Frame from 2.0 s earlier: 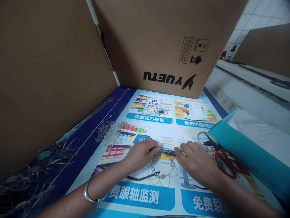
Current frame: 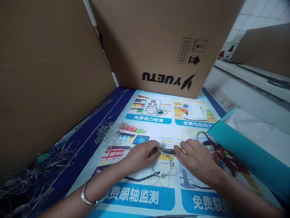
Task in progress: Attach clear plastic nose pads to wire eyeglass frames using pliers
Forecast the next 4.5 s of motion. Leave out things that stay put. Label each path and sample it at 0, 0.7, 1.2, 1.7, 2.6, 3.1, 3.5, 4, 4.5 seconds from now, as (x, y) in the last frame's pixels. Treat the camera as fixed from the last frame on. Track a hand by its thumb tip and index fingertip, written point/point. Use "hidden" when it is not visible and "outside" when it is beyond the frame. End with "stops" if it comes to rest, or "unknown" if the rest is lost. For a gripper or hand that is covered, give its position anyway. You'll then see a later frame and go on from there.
small pliers with yellow handles: (173, 151) (172, 152) (171, 154) (169, 154) (173, 160) (170, 157) stops
wire frame with clear plastic pieces: (162, 167) (161, 170) (160, 169) (158, 171) stops
left hand: (154, 154)/(159, 151) (154, 158)/(157, 155) (152, 157)/(156, 155) (153, 158)/(156, 154) (156, 155)/(155, 157) (156, 155)/(154, 157) (155, 154)/(155, 157) stops
right hand: (181, 153)/(177, 148) (180, 154)/(176, 150) (178, 156)/(175, 151) (172, 156)/(171, 151) (177, 162)/(178, 159) (176, 159)/(177, 159) (175, 159)/(177, 160) (178, 160)/(177, 162) (178, 160)/(176, 161)

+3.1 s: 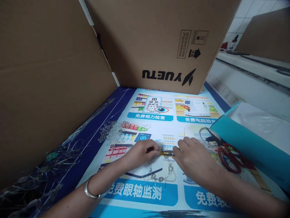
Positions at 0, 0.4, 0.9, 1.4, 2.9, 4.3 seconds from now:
left hand: (158, 152)/(156, 154) (157, 151)/(157, 154) (156, 150)/(157, 152) (155, 149)/(157, 152) (159, 144)/(160, 148) (161, 144)/(161, 150)

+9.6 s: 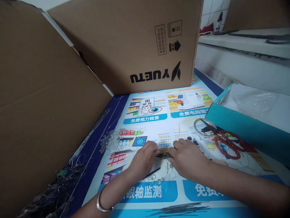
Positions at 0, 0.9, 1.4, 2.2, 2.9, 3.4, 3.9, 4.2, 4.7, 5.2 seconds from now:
small pliers with yellow handles: (168, 155) (168, 155) (168, 155) (168, 156) (173, 167) (173, 166) (177, 163) (177, 161) (176, 160) (171, 159)
left hand: (156, 151)/(159, 153) (156, 151)/(159, 153) (156, 152)/(159, 154) (156, 151)/(159, 153) (155, 151)/(158, 152) (156, 153)/(158, 155) (157, 155)/(158, 158) (157, 156)/(158, 158) (156, 157)/(163, 153) (155, 155)/(157, 156)
right hand: (169, 159)/(172, 155) (169, 158)/(172, 156) (169, 158)/(172, 156) (169, 158)/(171, 156) (179, 172)/(181, 169) (178, 170)/(182, 169) (180, 166)/(184, 165) (180, 165)/(183, 164) (179, 163)/(183, 163) (172, 162)/(177, 161)

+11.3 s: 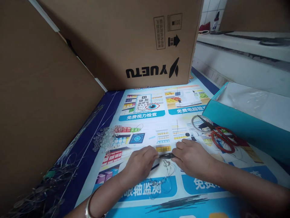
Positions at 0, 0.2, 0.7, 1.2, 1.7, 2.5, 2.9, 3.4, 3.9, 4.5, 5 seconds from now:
left hand: (156, 156)/(157, 158) (156, 156)/(157, 158) (155, 156)/(156, 158) (155, 156)/(156, 157) (156, 155)/(157, 156) (156, 156)/(156, 157) (155, 155)/(155, 156) (154, 152)/(153, 156) (151, 154)/(151, 156) (152, 154)/(150, 157) (152, 155)/(149, 159)
right hand: (173, 158)/(178, 158) (173, 159)/(177, 159) (176, 158)/(179, 157) (174, 159)/(176, 158) (174, 159)/(177, 157) (181, 164)/(176, 159) (179, 163)/(176, 159) (177, 158)/(173, 153) (175, 160)/(175, 155) (176, 161)/(172, 156) (175, 162)/(172, 157)

